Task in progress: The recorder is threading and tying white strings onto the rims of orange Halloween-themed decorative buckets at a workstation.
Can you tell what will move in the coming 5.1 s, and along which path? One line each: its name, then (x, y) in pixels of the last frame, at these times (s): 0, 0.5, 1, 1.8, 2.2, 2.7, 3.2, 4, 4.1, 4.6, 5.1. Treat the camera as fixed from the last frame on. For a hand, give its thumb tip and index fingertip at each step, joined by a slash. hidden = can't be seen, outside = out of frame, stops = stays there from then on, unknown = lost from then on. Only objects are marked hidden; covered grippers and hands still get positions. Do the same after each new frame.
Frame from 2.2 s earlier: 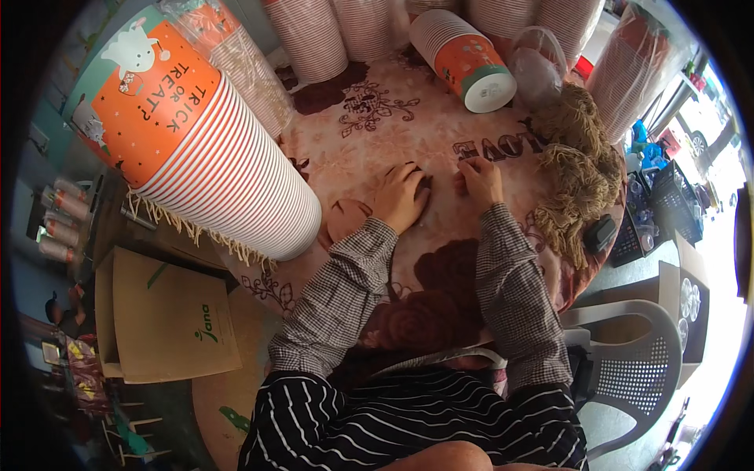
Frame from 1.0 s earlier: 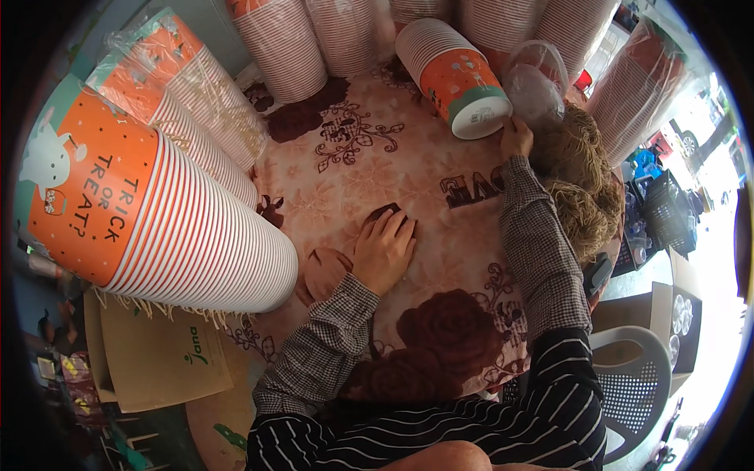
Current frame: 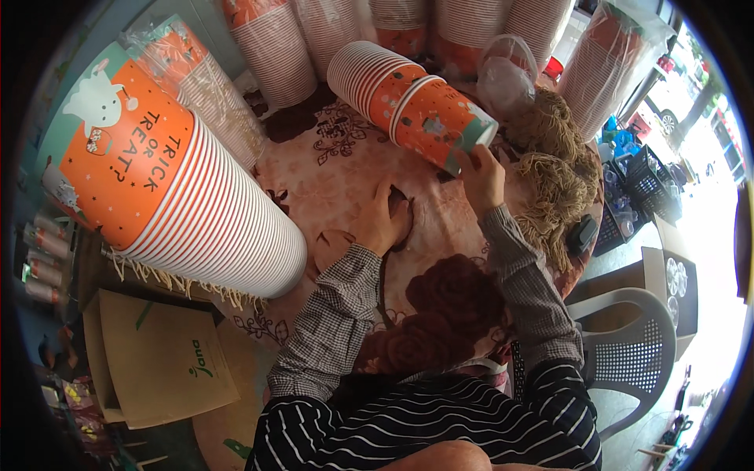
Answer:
orange Halloween paper bucket: (442, 124) (446, 127) (431, 131) (431, 128) (433, 133) (442, 142) (380, 211) (366, 180) (379, 174) (396, 155) (382, 167)
short stack of orange Halloween buckets: (371, 82) (371, 86) (334, 107) (340, 95) (353, 89) (371, 79) (360, 98) (449, 72) stops
left hand: (405, 203)/(390, 174) (408, 202)/(396, 177) (384, 185)/(371, 165) (377, 122)/(362, 114) (374, 114)/(361, 103) (375, 92)/(362, 85) (317, 104)/(310, 127) (336, 96)/(349, 114) (334, 102)/(349, 115) (358, 181)/(358, 169) (316, 178)/(338, 162)
right hand: (459, 151)/(471, 158) (461, 168)/(472, 175) (453, 180)/(451, 168) (442, 181)/(450, 180) (434, 190)/(439, 187) (427, 196)/(439, 199) (380, 293)/(383, 285) (401, 228)/(402, 223) (416, 214)/(417, 206) (446, 176)/(431, 185) (446, 177)/(434, 181)

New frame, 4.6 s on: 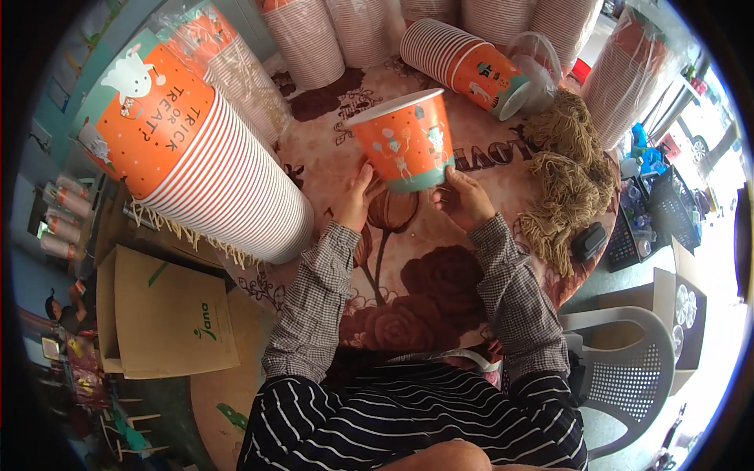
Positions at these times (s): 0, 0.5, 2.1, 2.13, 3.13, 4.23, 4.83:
orange Halloween paper bucket: (404, 141) (390, 151) (429, 159) (429, 159) (382, 159) stops
left hand: (367, 163)/(371, 153) (328, 157)/(351, 144) (370, 176)/(377, 157) (374, 176)/(379, 154) (359, 173)/(362, 164) (359, 173)/(361, 164) unknown
right hand: (453, 166)/(437, 174) (453, 168)/(443, 171) (476, 162)/(478, 156) (474, 162)/(476, 156) (507, 169)/(511, 166) (515, 172)/(520, 162) (504, 169)/(516, 164)

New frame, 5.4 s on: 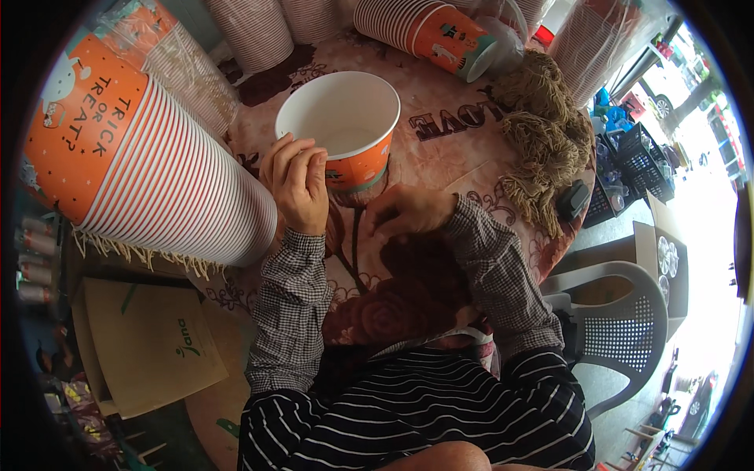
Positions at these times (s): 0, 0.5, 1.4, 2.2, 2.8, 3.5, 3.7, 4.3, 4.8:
orange Halloween paper bucket: (342, 130) (342, 130) (342, 130) (342, 130) (342, 130) (342, 130) (342, 130) (342, 130) (339, 110)
thin pale string: hidden (422, 164) (391, 181) (392, 177) (394, 177) (392, 174) (392, 177) (425, 136) (452, 103)
left hand: (327, 151)/(320, 148) (367, 170)/(364, 156) (399, 189)/(397, 196) (379, 164)/(388, 186) (386, 180)/(380, 176) (387, 177)/(380, 175) (388, 179)/(379, 173) (343, 168)/(329, 145) (325, 148)/(317, 144)
right hand: (384, 223)/(378, 220) (433, 162)/(432, 157) (407, 172)/(394, 160) (402, 177)/(402, 176) (400, 181)/(399, 174) (402, 170)/(404, 169) (403, 176)/(404, 173) (406, 194)/(404, 196) (464, 114)/(459, 110)

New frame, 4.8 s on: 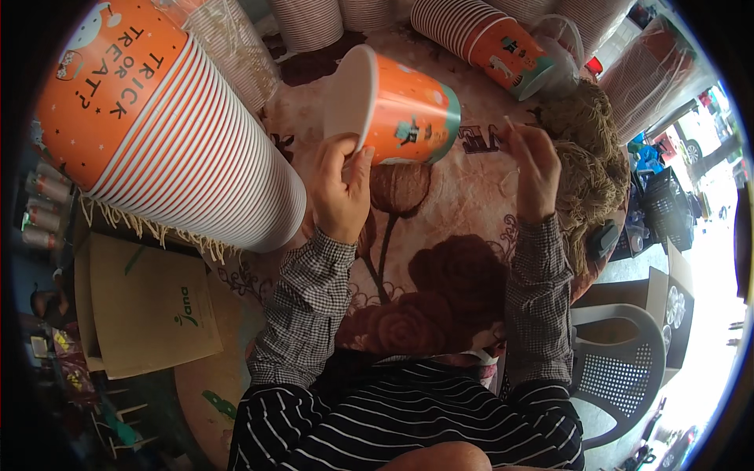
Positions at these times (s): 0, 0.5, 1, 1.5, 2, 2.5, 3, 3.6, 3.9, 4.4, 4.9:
orange Halloween paper bucket: (392, 108) (387, 115) (390, 124) (378, 116) (404, 115) (424, 118) stops
thin pale string: (507, 121) (416, 179) (410, 179) (412, 169) (410, 181) (413, 177) (414, 181) (423, 175) (416, 185) (417, 178) (418, 176)
left hand: (372, 147)/(363, 140) (377, 142)/(390, 164) (364, 140)/(382, 147) (406, 171)/(404, 146) (395, 171)/(389, 165) (399, 163)/(410, 178) (410, 174)/(409, 180) (404, 173)/(402, 174) (411, 185)/(408, 182) (412, 183)/(410, 176) (413, 181)/(413, 173)
right hand: (517, 136)/(512, 131) (427, 183)/(425, 182) (421, 184)/(420, 185) (429, 175)/(423, 174) (426, 184)/(421, 181) (430, 182)/(426, 179) (427, 183)/(423, 180) (445, 181)/(440, 164) (422, 193)/(420, 180) (425, 188)/(429, 182) (426, 182)/(427, 180)

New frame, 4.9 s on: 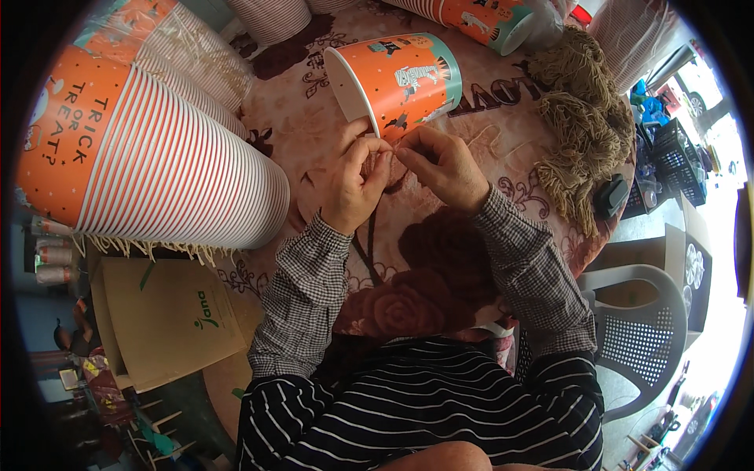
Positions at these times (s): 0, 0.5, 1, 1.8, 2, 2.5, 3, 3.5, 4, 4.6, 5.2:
orange Halloween paper bucket: (394, 84) (394, 85) (396, 86) (388, 89) (377, 94) (367, 101) (343, 105) (331, 104) (316, 104) (335, 103) (329, 107)
thin pale string: (394, 148) (393, 150) (398, 138) (401, 139) (401, 144) (400, 150) (404, 139) (410, 145) (397, 149) (403, 131) (398, 137)
left hand: (388, 155)/(386, 146) (386, 153)/(385, 145) (387, 148)/(376, 133) (394, 161)/(382, 127) (400, 165)/(388, 130) (390, 150)/(391, 136) (396, 152)/(396, 147) (402, 156)/(407, 147) (387, 152)/(391, 139) (388, 149)/(388, 142) (386, 145)/(386, 140)
right hand: (403, 153)/(405, 151) (403, 156)/(404, 151) (409, 144)/(407, 148) (410, 139)/(408, 144) (408, 143)/(406, 144) (405, 154)/(411, 149) (408, 134)/(413, 126) (403, 154)/(399, 138) (415, 156)/(414, 146) (414, 138)/(414, 130) (411, 157)/(404, 140)

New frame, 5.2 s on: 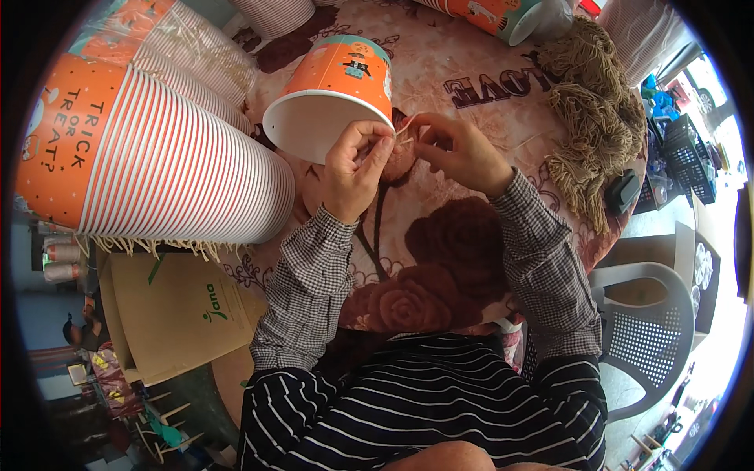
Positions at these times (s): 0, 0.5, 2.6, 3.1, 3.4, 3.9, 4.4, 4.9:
thin pale string: (404, 130) (401, 141) stops
left hand: (391, 138)/(391, 133) (394, 141)/(394, 135) (397, 144)/(403, 141) (393, 143)/(393, 140) (394, 144)/(391, 141) (394, 148)/(394, 137) (395, 147)/(395, 139) (393, 145)/(405, 148)

